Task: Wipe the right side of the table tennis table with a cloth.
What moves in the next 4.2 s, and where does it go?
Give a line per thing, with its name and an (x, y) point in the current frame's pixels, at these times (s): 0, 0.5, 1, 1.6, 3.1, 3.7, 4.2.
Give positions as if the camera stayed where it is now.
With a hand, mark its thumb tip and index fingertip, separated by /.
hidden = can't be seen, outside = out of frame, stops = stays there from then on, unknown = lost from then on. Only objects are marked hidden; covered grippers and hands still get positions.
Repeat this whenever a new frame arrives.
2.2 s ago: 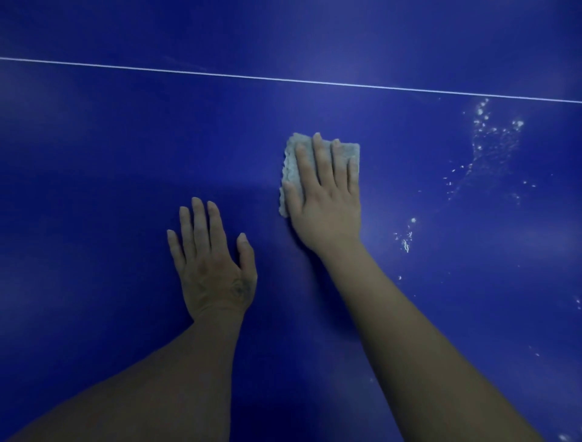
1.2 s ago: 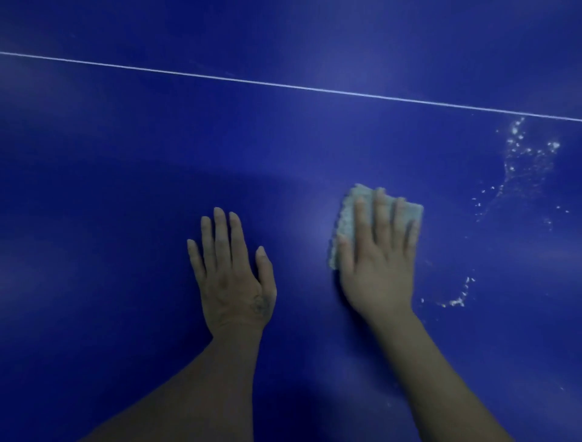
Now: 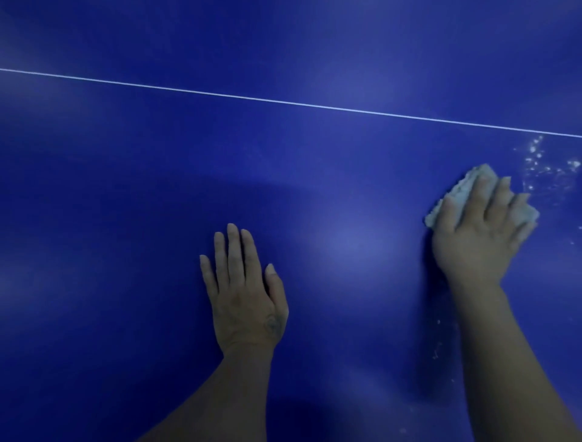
light blue cleaning cloth: (481, 210) (271, 157) (382, 234) (441, 268) (539, 175) (513, 254) (522, 336)
left hand: (264, 267)/(236, 235) (260, 267)/(234, 235) (258, 269)/(232, 235) (258, 269)/(234, 236) (356, 277)/(318, 247) (358, 280)/(321, 248) (260, 404)/(228, 366)
right hand: (458, 201)/(492, 178) (244, 165)/(251, 123) (352, 233)/(369, 194) (414, 267)/(441, 234) (517, 167)/(549, 140) (488, 249)/(516, 218) (497, 329)/(522, 296)

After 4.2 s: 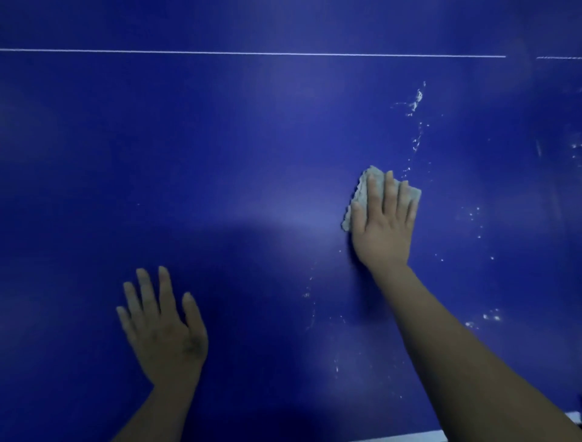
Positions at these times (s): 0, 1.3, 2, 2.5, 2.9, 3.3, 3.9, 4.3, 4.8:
light blue cleaning cloth: (381, 205) (184, 224) (159, 220) (302, 219) (200, 207) (288, 280) (314, 320) (243, 348) (304, 376)
left hand: (182, 292)/(151, 270) (166, 304)/(141, 282) (168, 303)/(140, 283) (167, 302)/(141, 282) (161, 306)/(137, 285) (152, 339)/(129, 310) (150, 343)/(129, 314) (152, 344)/(129, 315) (158, 344)/(132, 320)
right hand: (362, 204)/(379, 177) (163, 241)/(151, 209) (131, 234)/(128, 198) (280, 216)/(300, 190) (169, 204)/(188, 171) (265, 282)/(276, 250) (291, 324)/(303, 288) (217, 357)/(229, 316) (276, 383)/(290, 340)

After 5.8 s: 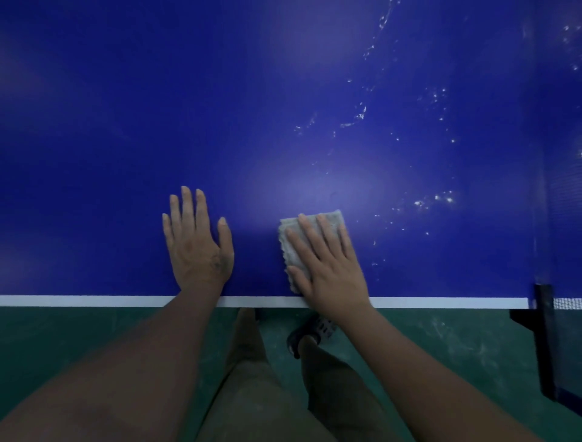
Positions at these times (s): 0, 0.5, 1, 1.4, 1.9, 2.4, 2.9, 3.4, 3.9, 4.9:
light blue cleaning cloth: (314, 252) (285, 209) (309, 198) (299, 140) (297, 110) (349, 107) (360, 62) (347, 10) outside (393, 14)
left hand: (217, 219)/(190, 192) (216, 219)/(189, 192) (216, 221)/(189, 195) (226, 141)/(210, 117) (246, 93)/(224, 61) (245, 96)/(223, 62) (246, 98)/(224, 64) (280, 41)/(261, 12) stops
right hand: (296, 263)/(299, 225) (263, 217)/(269, 182) (287, 207)/(296, 172) (277, 148)/(286, 115) (275, 116)/(288, 82) (326, 114)/(341, 80) (338, 69)/(352, 38) (324, 18)/outside outside (387, 24)/outside

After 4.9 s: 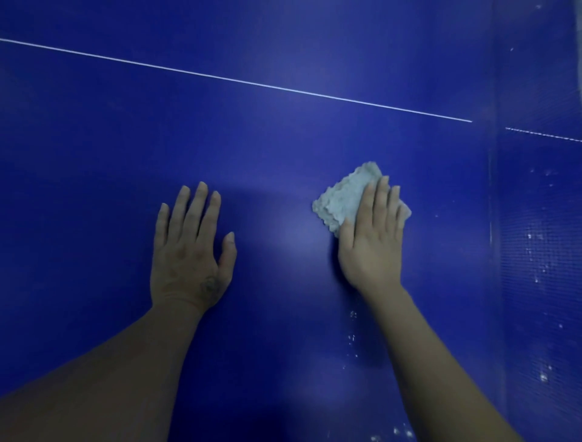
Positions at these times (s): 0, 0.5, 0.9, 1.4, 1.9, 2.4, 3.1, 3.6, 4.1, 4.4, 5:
light blue cleaning cloth: (361, 207) (385, 185) (371, 201) (339, 303) (367, 307) (410, 150) (445, 153) (455, 272) (469, 316) (462, 285) (381, 304)
left hand: (225, 231)/(207, 190) (226, 231)/(206, 191) (227, 232)/(208, 192) (227, 235)/(207, 199) (272, 260)/(238, 226) stops
right hand: (354, 219)/(378, 186) (371, 190)/(396, 163) (352, 201)/(388, 177) (321, 313)/(329, 271) (356, 318)/(364, 277) (400, 156)/(407, 122) (436, 154)/(453, 126) (440, 272)/(464, 245) (456, 318)/(483, 293) (446, 285)/(474, 263) (366, 312)/(381, 275)

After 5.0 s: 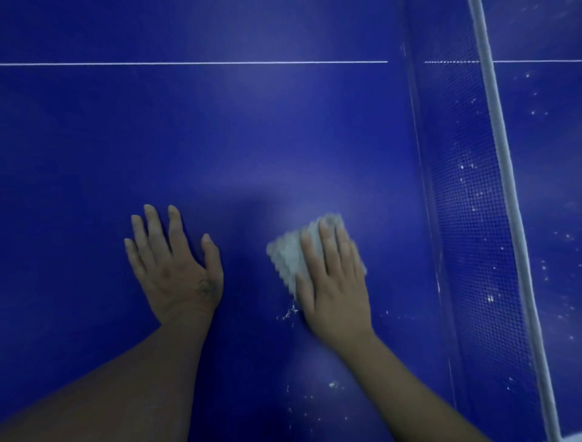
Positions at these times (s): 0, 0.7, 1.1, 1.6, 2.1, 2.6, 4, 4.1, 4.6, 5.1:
light blue cleaning cloth: (316, 260) (362, 297) (381, 255) (357, 274) (288, 363) (378, 249) (393, 328) (371, 303) (337, 403) (342, 430)
left hand: (200, 236)/(160, 210) (200, 236)/(162, 210) (201, 315)/(175, 281) (212, 387)/(185, 350) (209, 388)/(183, 351) (210, 388)/(185, 352) (210, 395)/(183, 358) (210, 395)/(184, 357) (210, 398)/(183, 360) (208, 392)/(183, 359)
right hand: (304, 270)/(312, 232) (350, 304)/(366, 270) (368, 261)/(389, 228) (342, 281)/(361, 247) (274, 382)/(276, 336) (366, 257)/(380, 222) (375, 329)/(403, 302) (354, 306)/(382, 277) (322, 413)/(336, 372) (329, 440)/(343, 398)

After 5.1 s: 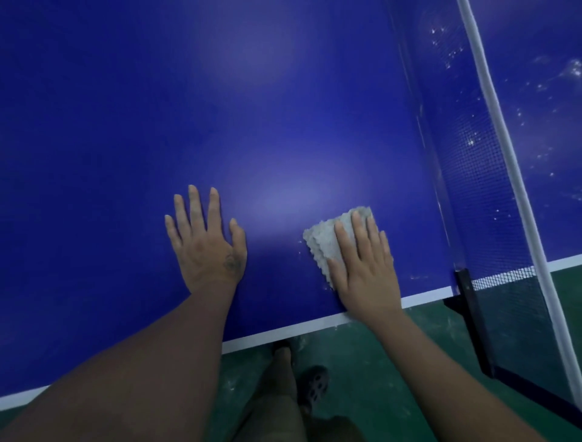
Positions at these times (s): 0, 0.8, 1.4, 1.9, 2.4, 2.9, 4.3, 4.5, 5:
light blue cleaning cloth: (346, 247) (414, 278) (415, 276) (373, 307) (322, 219) (367, 291) (413, 269) (375, 309) (374, 325)
left hand: (227, 220)/(204, 189) (236, 238)/(209, 209) (245, 262)/(217, 234) (244, 261)/(216, 232) (238, 261)/(216, 232) (237, 261)/(216, 232) (339, 237)/(334, 205) (338, 237)/(334, 207) (326, 235)/(326, 213)
right hand: (336, 256)/(344, 221) (399, 278)/(423, 249) (403, 276)/(423, 247) (363, 320)/(374, 285) (295, 216)/(323, 190) (347, 287)/(366, 261) (395, 260)/(421, 241) (354, 310)/(370, 282) (360, 327)/(373, 297)

